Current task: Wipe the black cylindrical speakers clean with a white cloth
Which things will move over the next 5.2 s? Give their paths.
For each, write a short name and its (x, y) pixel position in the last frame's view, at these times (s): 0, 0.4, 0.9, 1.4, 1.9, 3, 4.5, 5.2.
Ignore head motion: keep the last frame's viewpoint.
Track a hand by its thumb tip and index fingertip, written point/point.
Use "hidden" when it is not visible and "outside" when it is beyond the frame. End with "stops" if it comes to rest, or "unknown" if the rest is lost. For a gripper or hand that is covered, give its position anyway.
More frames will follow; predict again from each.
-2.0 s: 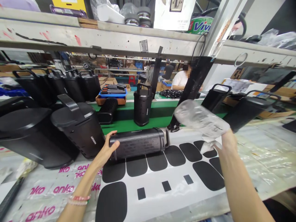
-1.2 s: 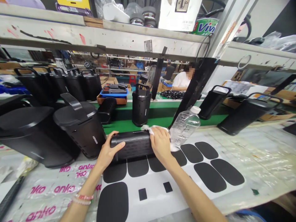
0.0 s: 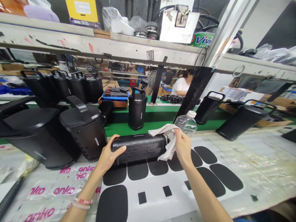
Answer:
black cylindrical speaker: (139, 148) (138, 150) (145, 161) (148, 167) (148, 164) (146, 167) (139, 160) (142, 163)
white cloth: (168, 138) (144, 142) (178, 156) (179, 154) (149, 153) hidden (176, 161) (176, 142)
left hand: (124, 145)/(120, 137) (124, 148)/(119, 138) (114, 168)/(109, 142) (118, 193)/(114, 152) (121, 191)/(114, 152) (116, 189)/(110, 152) (116, 195)/(110, 155) (117, 186)/(110, 151)
right hand: (176, 129)/(169, 133) (151, 141)/(147, 138) (181, 151)/(179, 156) (184, 160)/(181, 165) (136, 166)/(133, 156) unknown

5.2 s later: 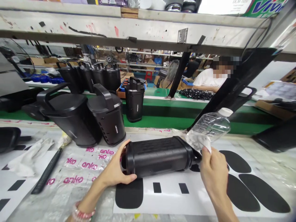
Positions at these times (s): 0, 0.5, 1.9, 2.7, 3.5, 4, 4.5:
black cylindrical speaker: (159, 156) (158, 155) (159, 156) (162, 151) (162, 151) (157, 150) (158, 155)
white cloth: (200, 142) (129, 153) (142, 158) (135, 148) (133, 147) (170, 159) (203, 171)
left hand: (133, 173)/(128, 140) (129, 161)/(130, 141) (130, 174)/(129, 138) (134, 168)/(130, 138) (135, 166)/(130, 138) (135, 164)/(130, 136) (133, 173)/(131, 142)
right hand: (202, 148)/(198, 151) (123, 173)/(121, 156) (135, 174)/(132, 160) (133, 165)/(131, 151) (134, 164)/(131, 149) unknown

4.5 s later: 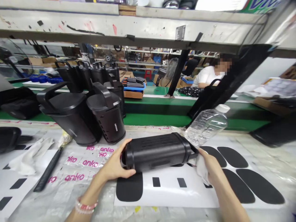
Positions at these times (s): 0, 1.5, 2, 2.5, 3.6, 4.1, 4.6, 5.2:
black cylindrical speaker: (157, 152) (174, 168) (176, 175) (173, 155) (162, 139) (180, 146) (166, 138) (175, 141)
white cloth: (202, 166) (228, 158) (230, 162) hidden (201, 146) (204, 136) (208, 122) (209, 133)
left hand: (133, 169)/(131, 139) (140, 181)/(138, 159) (137, 181)/(141, 171) (150, 175)/(143, 144) (169, 139)/(142, 106) (178, 165)/(160, 121) (170, 149)/(149, 118) (177, 161)/(155, 121)
right hand: (196, 148)/(195, 152) (233, 163)/(231, 161) (241, 172)/(238, 167) unknown

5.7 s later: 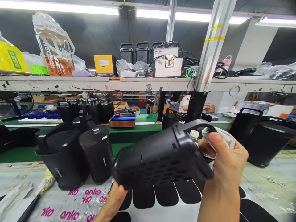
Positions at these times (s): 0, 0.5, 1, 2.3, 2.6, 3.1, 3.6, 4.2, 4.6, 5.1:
black cylindrical speaker: (160, 158) (164, 151) (138, 135) (156, 136) (145, 181) (153, 178) (140, 152) (139, 148) stops
white cloth: (222, 139) (219, 151) (143, 143) (172, 110) (179, 131) (188, 160) (196, 182) (219, 207) stops
left hand: (122, 184)/(125, 158) (118, 164)/(131, 157) (127, 164)/(129, 161) (135, 167)/(141, 160) unknown
right hand: (198, 130)/(204, 134) (215, 126)/(212, 138) (148, 120)/(150, 127) (172, 112)/(176, 113) (182, 172)/(179, 164) (166, 185)/(164, 181) (202, 173)/(201, 173) (166, 178)/(169, 181) (170, 176)/(170, 179) (172, 190)/(167, 189)

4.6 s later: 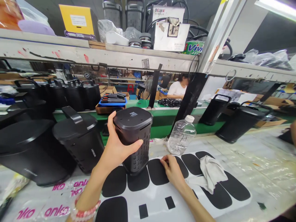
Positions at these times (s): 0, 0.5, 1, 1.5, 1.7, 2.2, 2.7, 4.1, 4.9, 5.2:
black cylindrical speaker: (134, 139) (133, 138) (140, 142) (162, 185) (154, 199) (148, 196) (148, 194) (149, 195) (150, 198) (151, 198)
black adhesive foam pad: (158, 171) (158, 174) (220, 162) (257, 199) hidden hidden hidden outside outside hidden
left hand: (140, 139)/(115, 112) (139, 139)/(113, 111) (144, 151)/(127, 123) (175, 214)/(154, 170) outside/(146, 163) outside/(142, 160) outside/(140, 159) outside/(144, 162) outside/(136, 165) outside/(136, 165)
right hand: (162, 159)/(162, 162) (165, 172)/(161, 171) (218, 165)/(219, 156) (242, 174)/(228, 153) (225, 191)/(211, 174) (205, 194)/(203, 186) (202, 190)/(200, 183) (201, 191)/(200, 185) (195, 191)/(196, 182) (191, 175)/(204, 187)

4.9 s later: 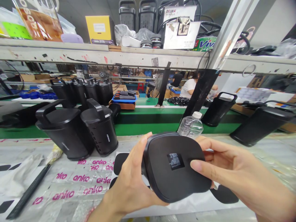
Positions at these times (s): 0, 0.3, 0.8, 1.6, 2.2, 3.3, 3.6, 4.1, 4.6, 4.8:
black cylindrical speaker: (153, 165) (154, 165) (153, 166) (152, 160) (156, 155) (149, 156) stops
black adhesive foam pad: (179, 166) (179, 167) (174, 167) (171, 159) (203, 146) (174, 152) stops
left hand: (173, 195)/(143, 137) (173, 196)/(143, 137) (169, 196)/(147, 138) (168, 188)/(141, 133) (165, 174)/(139, 125) (164, 180)/(139, 127) stops
right hand: (189, 162)/(192, 159) (185, 148)/(198, 162) (178, 146)/(191, 160) (183, 148)/(182, 150) (221, 151)/(230, 138) (182, 148)/(186, 145) stops

